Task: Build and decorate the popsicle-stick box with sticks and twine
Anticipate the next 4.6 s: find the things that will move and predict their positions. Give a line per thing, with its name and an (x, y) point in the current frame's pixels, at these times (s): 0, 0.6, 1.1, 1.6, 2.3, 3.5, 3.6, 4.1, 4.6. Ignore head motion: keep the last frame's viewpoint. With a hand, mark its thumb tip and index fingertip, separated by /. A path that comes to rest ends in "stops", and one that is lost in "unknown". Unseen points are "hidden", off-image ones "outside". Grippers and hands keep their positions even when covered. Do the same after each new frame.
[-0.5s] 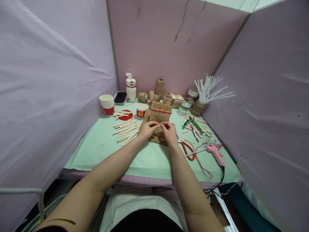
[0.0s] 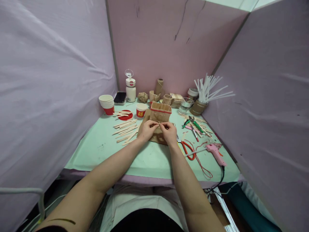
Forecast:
left hand: (159, 125)/(159, 125) (158, 125)/(158, 125) (158, 126)/(158, 126) (159, 123)/(158, 124) (160, 126)/(158, 126) (162, 127)/(161, 129) (161, 127)/(160, 129) (162, 126)/(160, 130) (165, 129)/(161, 132)

